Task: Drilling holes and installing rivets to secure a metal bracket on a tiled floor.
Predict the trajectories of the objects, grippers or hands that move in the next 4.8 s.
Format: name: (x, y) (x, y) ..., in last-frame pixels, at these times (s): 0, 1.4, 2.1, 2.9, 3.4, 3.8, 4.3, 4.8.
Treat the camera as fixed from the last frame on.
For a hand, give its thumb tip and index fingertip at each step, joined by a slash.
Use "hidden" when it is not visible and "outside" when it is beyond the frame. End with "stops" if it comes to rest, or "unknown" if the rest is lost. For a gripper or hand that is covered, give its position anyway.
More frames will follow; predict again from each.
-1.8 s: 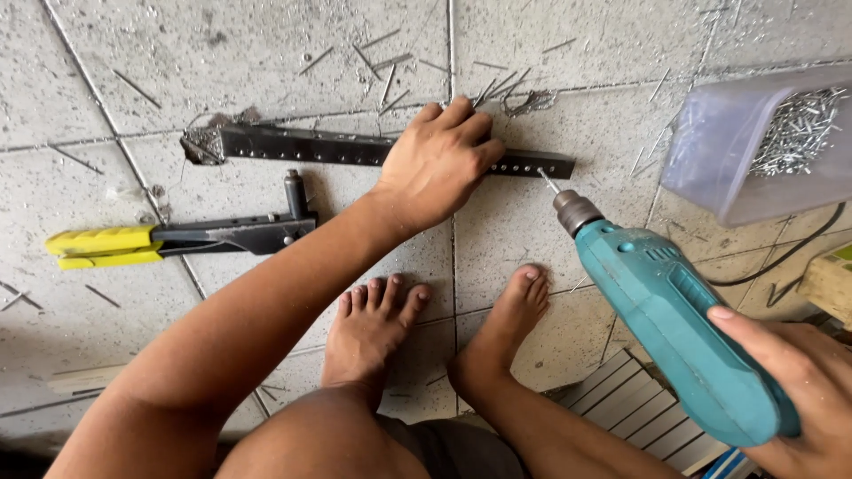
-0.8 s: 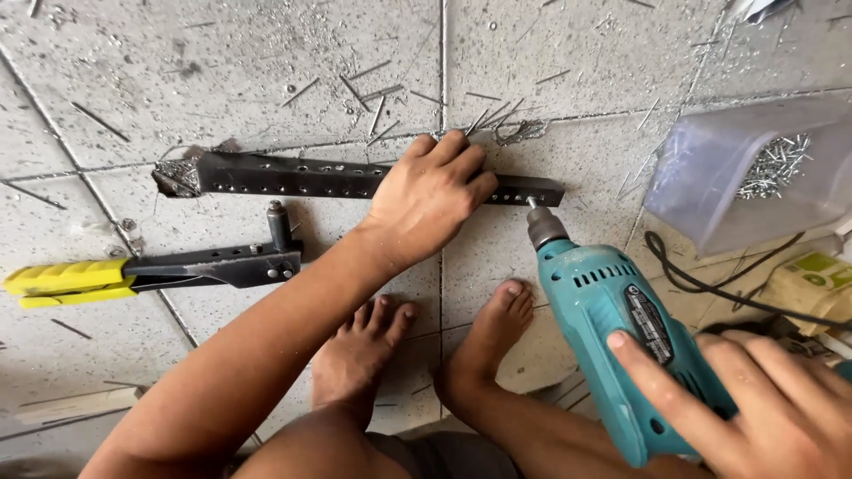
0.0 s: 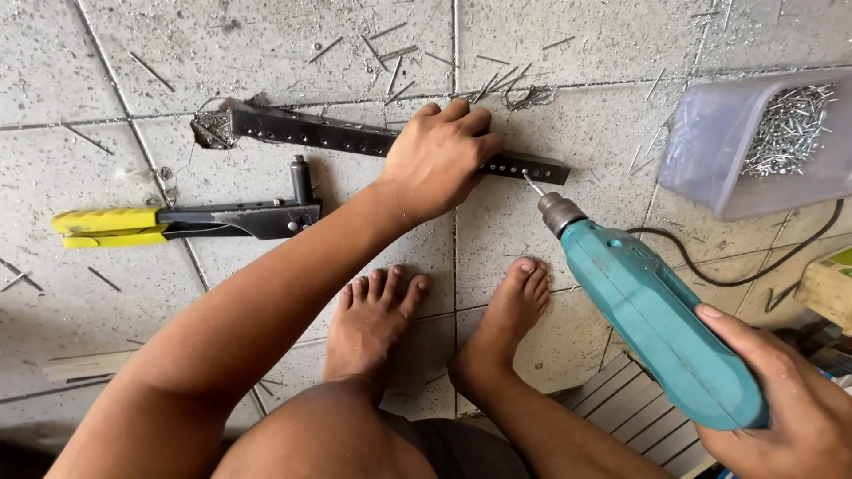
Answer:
teal electric drill: (655, 319) (666, 321) (666, 317) (647, 321) (635, 312) (625, 292) (668, 320) (655, 318)
right hand: (703, 405)/(718, 315) (704, 405)/(727, 315) (708, 401)/(728, 304) (706, 388)/(672, 320) (696, 361)/(648, 302) (684, 370)/(658, 280) (725, 422)/(728, 318) (709, 411)/(712, 313)

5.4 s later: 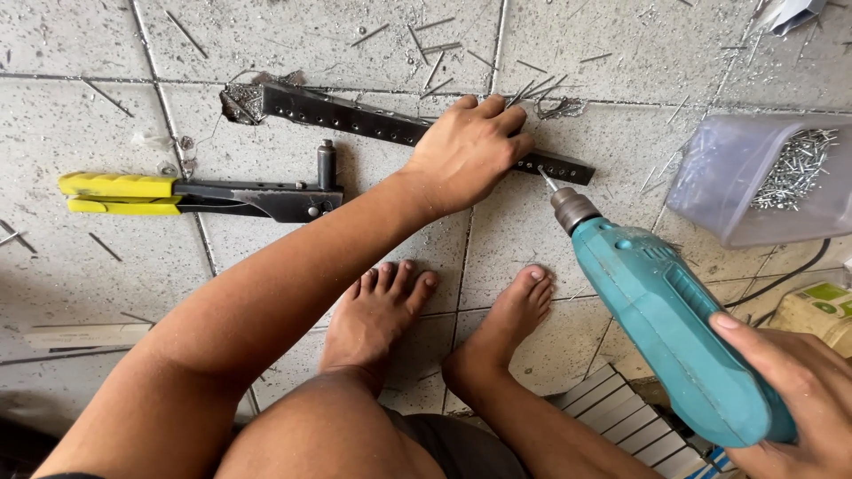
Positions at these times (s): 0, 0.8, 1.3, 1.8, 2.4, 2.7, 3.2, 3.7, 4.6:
teal electric drill: (668, 323) (656, 317) (650, 303) (633, 292) (653, 315) (647, 312) (652, 316) stops
right hand: (714, 420)/(727, 325) (715, 409)/(699, 306) (713, 388)/(684, 283) (720, 395)/(680, 289) (699, 405)/(714, 313) (689, 402)/(708, 308) (704, 401)/(711, 311) (707, 403)/(714, 313) (708, 399)/(704, 296)

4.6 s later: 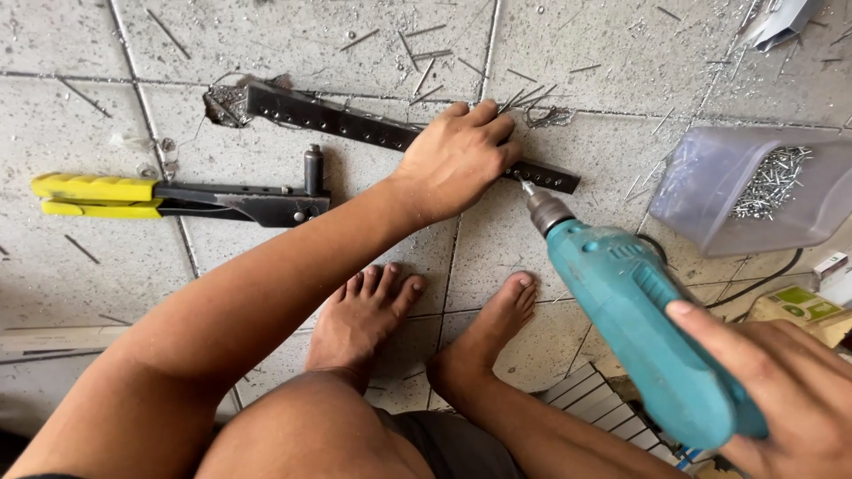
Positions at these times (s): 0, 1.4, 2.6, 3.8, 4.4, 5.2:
teal electric drill: (636, 323) (651, 333) (652, 325) (616, 325) (607, 294) (634, 319)
left hand: (494, 158)/(495, 149) (480, 180)/(512, 128) (418, 153)/(419, 138) (425, 145)/(417, 133) (418, 144)/(420, 124) (422, 147)/(413, 132)
right hand: (689, 404)/(686, 304) (697, 437)/(706, 330) (695, 423)/(705, 313) (643, 423)/(631, 326) (659, 371)/(637, 283) (678, 408)/(687, 314)

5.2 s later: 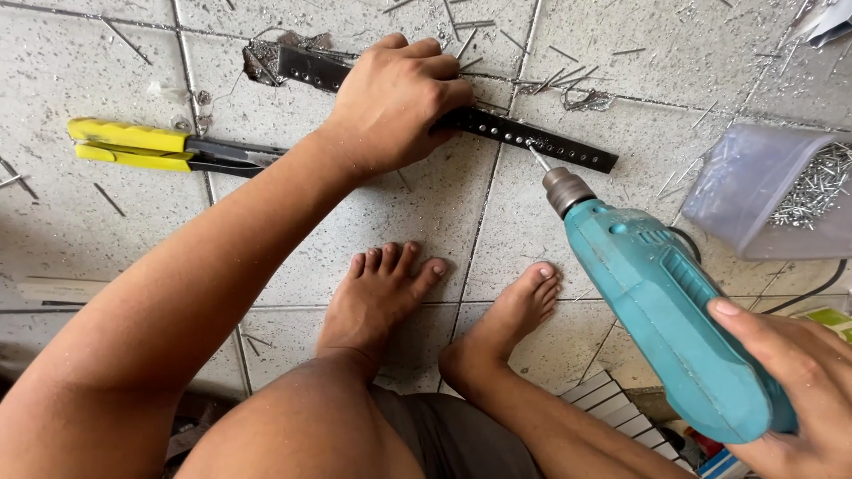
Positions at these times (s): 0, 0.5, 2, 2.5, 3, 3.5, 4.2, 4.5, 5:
teal electric drill: (666, 313) (667, 311) (636, 293) (651, 309) (656, 305) (640, 285) (619, 287) (642, 291) (662, 303)
right hand: (706, 410)/(727, 308) (706, 417)/(725, 310) (701, 392)/(684, 286) (697, 407)/(709, 306) (707, 395)/(709, 297) (748, 379)/(674, 258) (726, 384)/(650, 269) (716, 398)/(701, 283) (726, 403)/(726, 296)

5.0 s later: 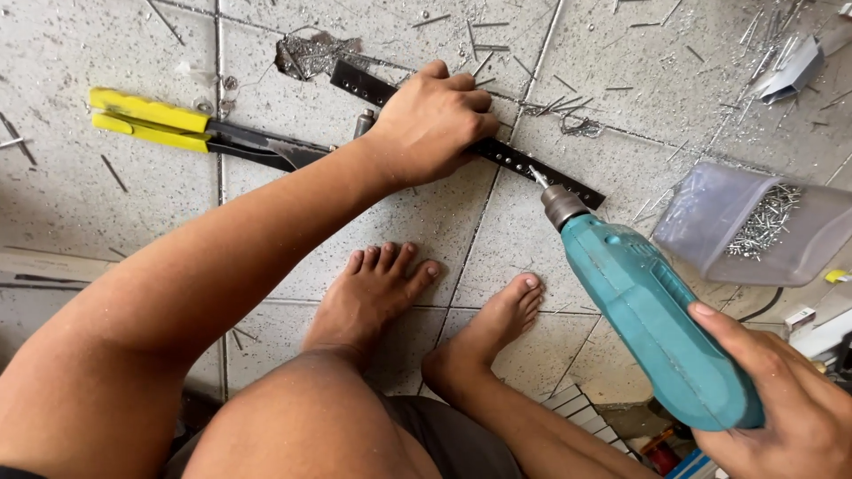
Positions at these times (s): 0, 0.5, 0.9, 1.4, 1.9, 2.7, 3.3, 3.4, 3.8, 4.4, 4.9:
teal electric drill: (650, 315) (642, 317) (638, 310) (608, 308) (618, 308) (629, 311) (600, 317) (598, 321) (598, 308) (620, 320) (668, 344)
black metal bar with holes: (467, 138) (470, 139) (471, 142) (472, 140) (471, 141) (472, 140) (474, 141) (474, 142) (471, 145) (478, 152) (485, 153)
left hand: (475, 133)/(471, 130) (477, 133)/(471, 131) (481, 133)/(476, 130) (483, 139)/(475, 131) (482, 136)/(474, 130) (484, 135)/(476, 130) (485, 138)/(483, 132) (486, 140)/(481, 133) (483, 139)/(480, 132) (489, 148)/(488, 142) (491, 152)/(488, 148)
right hand: (702, 408)/(707, 310) (697, 404)/(696, 309) (702, 398)/(682, 292) (679, 409)/(631, 302) (686, 408)/(660, 302) (683, 401)/(680, 303) (658, 412)/(622, 309) (639, 400)/(608, 308) (664, 403)/(609, 286) (697, 416)/(672, 314) (711, 448)/(727, 344)

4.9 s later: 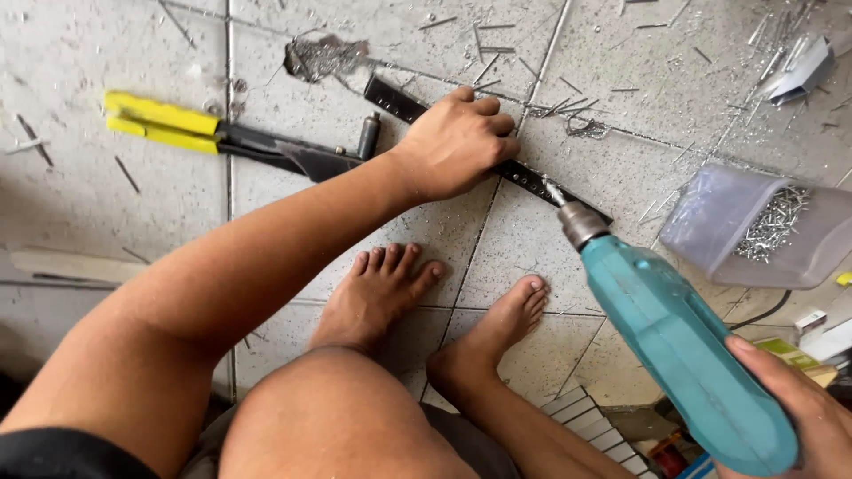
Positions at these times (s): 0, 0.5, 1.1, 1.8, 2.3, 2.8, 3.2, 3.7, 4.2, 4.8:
teal electric drill: (676, 346) (648, 330) (645, 329) (662, 319) (614, 318) (667, 340) (774, 371) (725, 364) (659, 356) (649, 348)
black metal bar with holes: (489, 156) (489, 161) (489, 161) (487, 161) (482, 156) (489, 158) (495, 163) (519, 178) (523, 178) (525, 182)
left hand: (495, 154)/(492, 151) (497, 160)/(494, 154) (499, 160)/(495, 155) (498, 162)/(493, 157) (498, 158)/(494, 154) (494, 157)/(493, 151) (504, 163)/(499, 157) (533, 180)/(532, 166) stops
right hand: (720, 451)/(736, 347) (694, 421)/(704, 324) (696, 421)/(701, 324) (735, 415)/(711, 295) (712, 412)/(651, 303) (710, 433)/(735, 332) (753, 436)/(774, 365) (700, 414)/(743, 367) (688, 440)/(710, 352) (692, 444)/(696, 341)

